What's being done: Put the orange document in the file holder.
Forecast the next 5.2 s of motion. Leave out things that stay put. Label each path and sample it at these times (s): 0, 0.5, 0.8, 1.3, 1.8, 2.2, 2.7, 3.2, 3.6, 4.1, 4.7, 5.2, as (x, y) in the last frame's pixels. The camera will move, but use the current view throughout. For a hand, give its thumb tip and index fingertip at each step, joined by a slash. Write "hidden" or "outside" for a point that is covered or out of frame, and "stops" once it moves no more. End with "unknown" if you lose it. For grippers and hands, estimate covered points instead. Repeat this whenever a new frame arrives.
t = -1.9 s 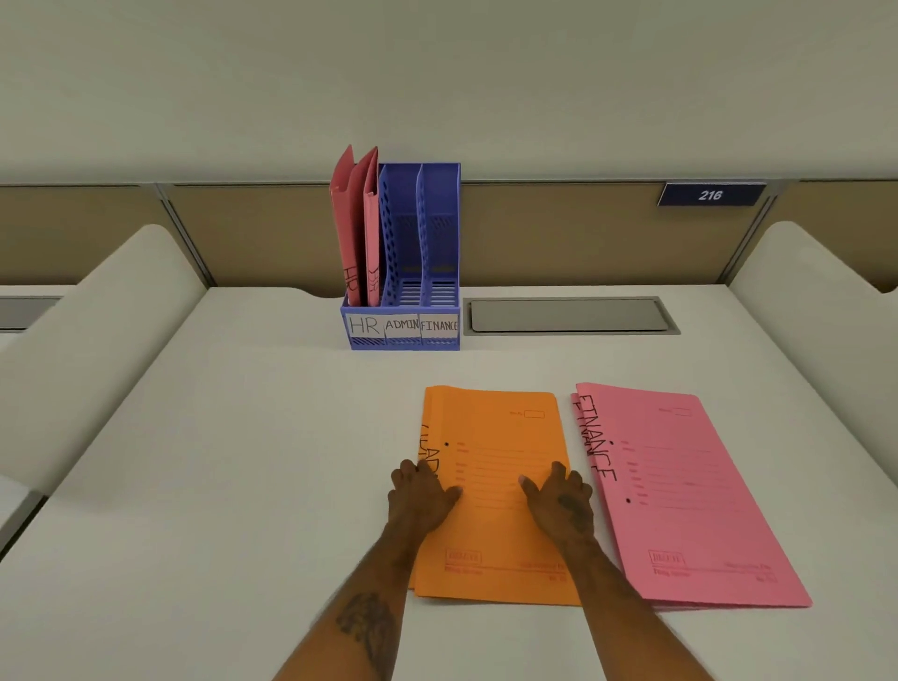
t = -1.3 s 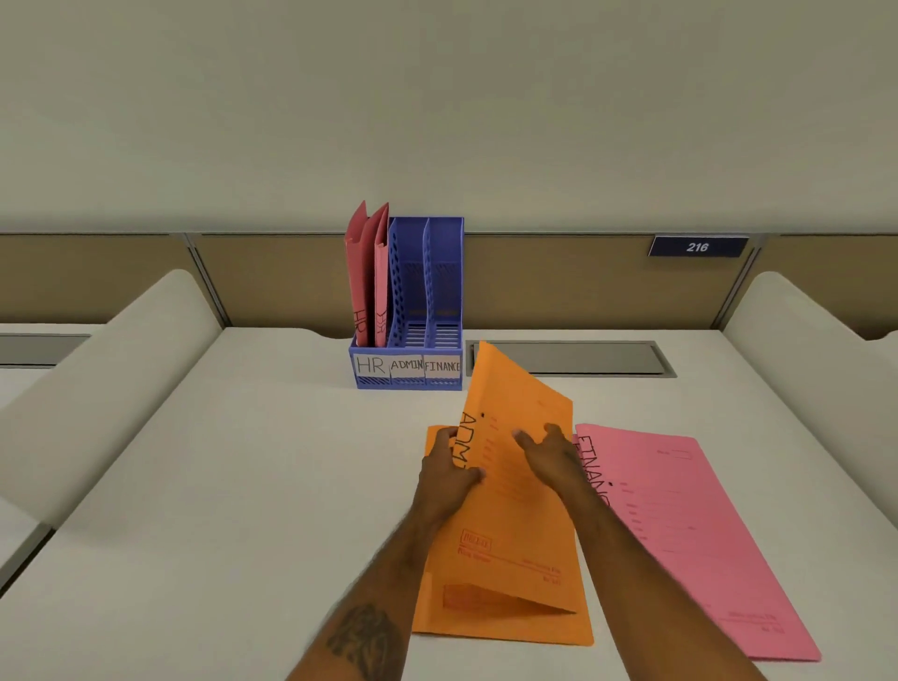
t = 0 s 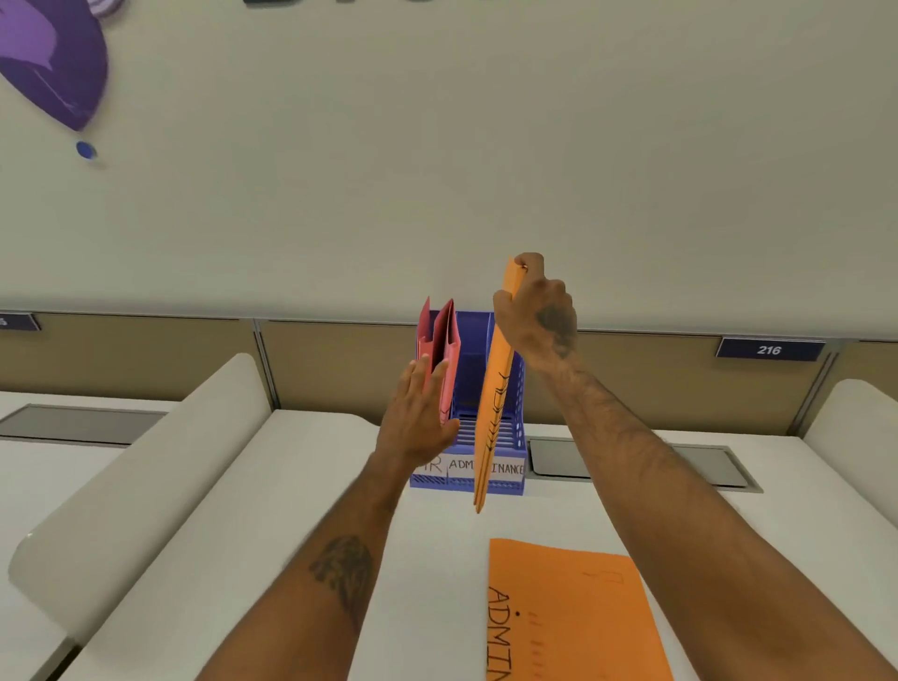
orange ADMIN folder: (495, 382) (477, 340) (469, 340) (455, 358) (457, 358) (453, 386) (453, 389) (454, 371) stops
orange ADMIN folder: (572, 621) (572, 621) (572, 621) (572, 621) (572, 621) (572, 621) (572, 621) (572, 621) (572, 621) (572, 621) (555, 678) (556, 619)
left hand: (459, 417)/(441, 358) (455, 395)/(461, 333) (442, 389)/(447, 333) (426, 384)/(426, 333) (423, 384)/(420, 335) (422, 384)/(420, 335) (420, 384)/(418, 332) (412, 433)/(395, 372) (452, 491)/(441, 429) (521, 638)/(479, 589) (539, 647)/(497, 641) (549, 579)/(515, 551)
right hand: (508, 289)/(523, 260) (481, 270)/(490, 242) (471, 281)/(478, 256) (446, 294)/(454, 275) (449, 292)/(456, 276) (445, 329)/(451, 314) (431, 348)/(453, 325) (457, 371)/(483, 341) (504, 439)/(525, 407) (594, 636)/(616, 608) (609, 634)/(636, 633) (570, 544)/(593, 545)

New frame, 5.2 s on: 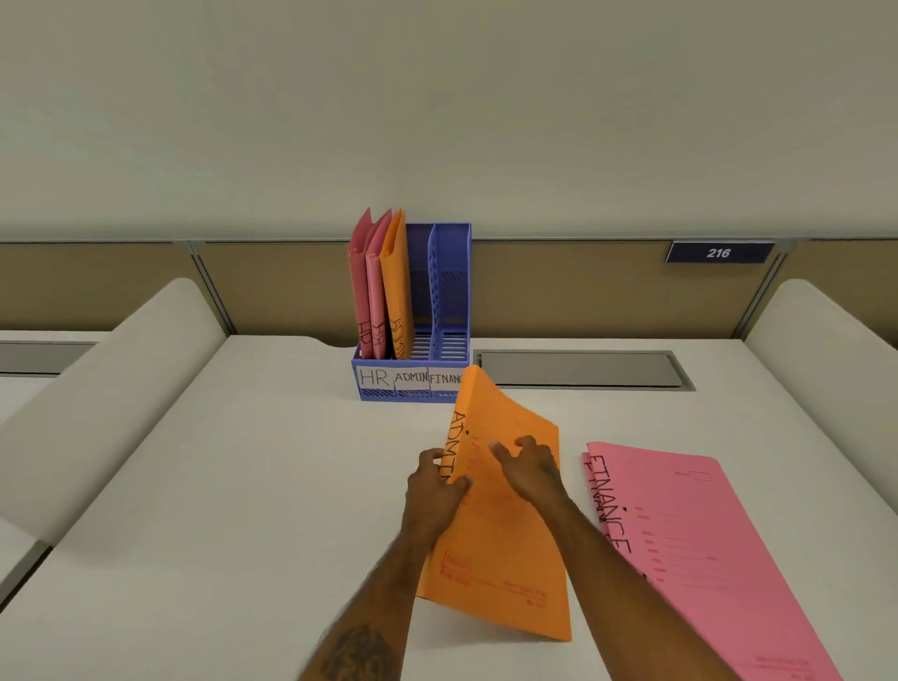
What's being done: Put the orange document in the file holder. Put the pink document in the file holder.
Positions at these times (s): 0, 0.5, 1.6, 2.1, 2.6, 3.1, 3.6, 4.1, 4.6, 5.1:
orange ADMIN folder: (498, 506) (475, 328) (416, 250) (408, 263) (411, 295) (407, 286) stops
left hand: (471, 470)/(444, 449) (479, 399)/(452, 366) (385, 283)/(384, 223) (375, 287)/(374, 242) (374, 285)/(371, 245) (373, 286)/(371, 245) (361, 296)/(355, 238) (370, 329)/(348, 274) (425, 389)/(404, 334) (580, 488)/(552, 435)
right hand: (493, 439)/(520, 440) (464, 266)/(500, 232) (382, 145)/(399, 119) (378, 190)/(391, 172) (385, 238)/(403, 224) (384, 254)/(404, 244) (388, 269)/(412, 224) (402, 322)/(428, 274) (485, 405)/(511, 362) (637, 496)/(654, 454)

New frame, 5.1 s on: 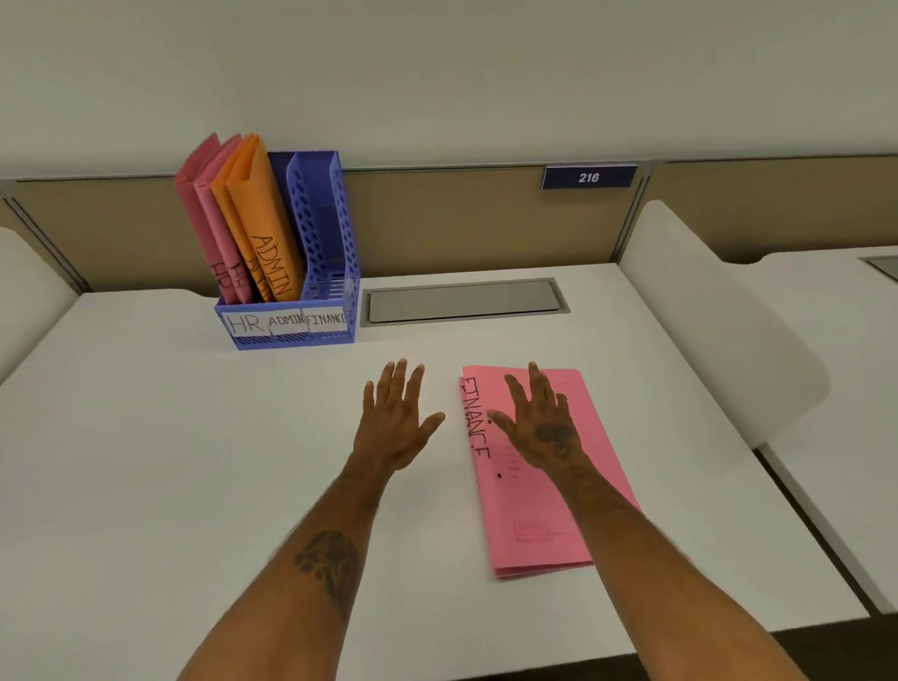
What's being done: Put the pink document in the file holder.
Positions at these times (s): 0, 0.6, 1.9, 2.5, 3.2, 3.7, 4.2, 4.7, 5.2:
pink FINANCE folder: (544, 470) (548, 469) (550, 392) (409, 256) (270, 242) (282, 175) (286, 192) (289, 204) (298, 221)
left hand: (440, 411)/(416, 365) (496, 452)/(469, 446) (521, 373)/(501, 362) (412, 322)/(392, 306) (235, 227)/(222, 196) (264, 230)/(249, 170) (240, 236)/(231, 175) stops
right hand: (493, 412)/(513, 374) (575, 447)/(603, 435) (543, 312)/(559, 316) (390, 232)/(409, 230) (255, 136)/(277, 143) (268, 113)/(286, 101) (268, 147)/(285, 132) (267, 185)/(285, 170) (269, 226)/(298, 199)

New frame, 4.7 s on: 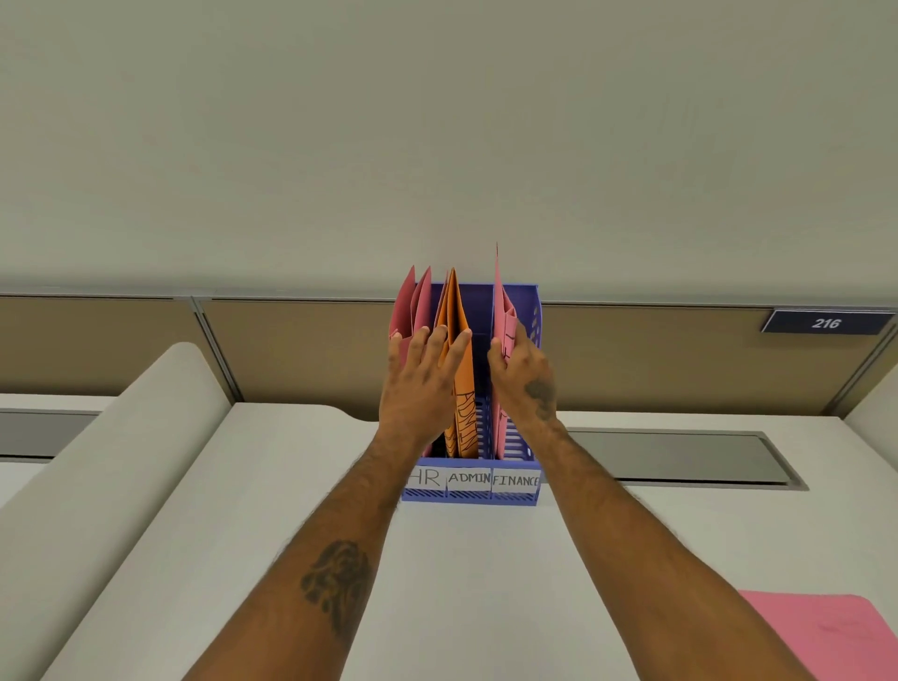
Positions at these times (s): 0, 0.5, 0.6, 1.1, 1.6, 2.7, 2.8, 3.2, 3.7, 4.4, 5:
pink FINANCE folder: (828, 635) (828, 635) (828, 635) (828, 635) (828, 635) (828, 635) (828, 635) outside outside (620, 604) (538, 495)
left hand: (447, 391)/(459, 329) (447, 391)/(460, 327) (447, 394)/(458, 326) (461, 468)/(441, 389) (517, 566)/(482, 481) outside/(755, 669) outside/(761, 680) outside outside outside (570, 594)/(532, 543)
right hand: (494, 338)/(510, 319) (484, 380)/(513, 348) (484, 400)/(519, 356) (501, 469)/(532, 415) (580, 574)/(612, 505) outside outside outside outside (758, 643)/(760, 625) (539, 445)/(575, 417)

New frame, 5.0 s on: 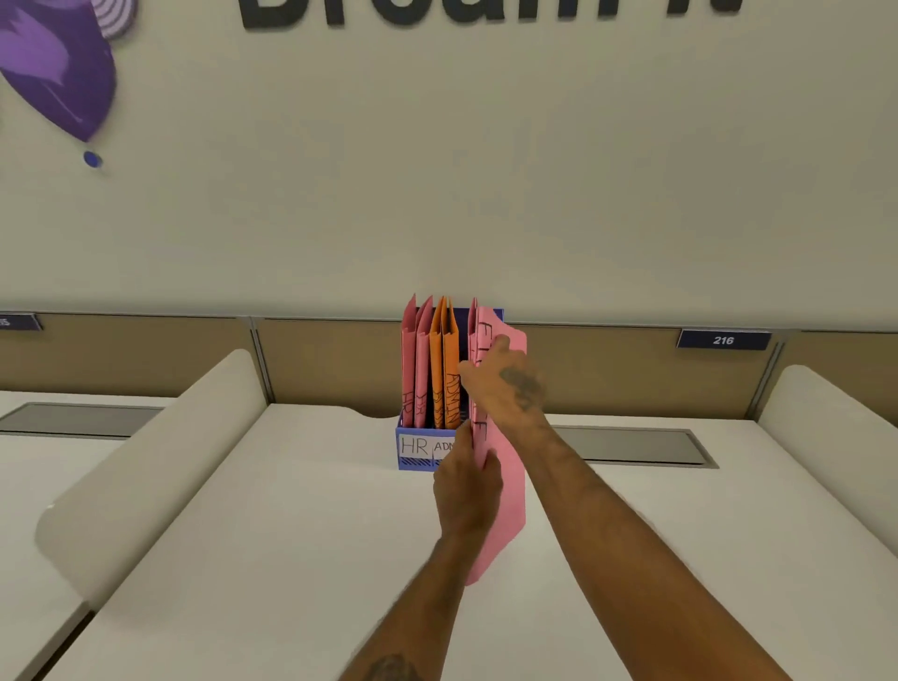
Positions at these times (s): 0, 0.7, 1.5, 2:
pink FINANCE folder: (498, 449) (509, 345) (481, 320) (479, 341)
left hand: (491, 448)/(471, 423) (488, 345)/(465, 306) (475, 365)/(469, 323) (469, 372)/(469, 323)
right hand: (470, 357)/(493, 347) (504, 275)/(521, 259) (477, 308)/(491, 286) (469, 343)/(491, 322)

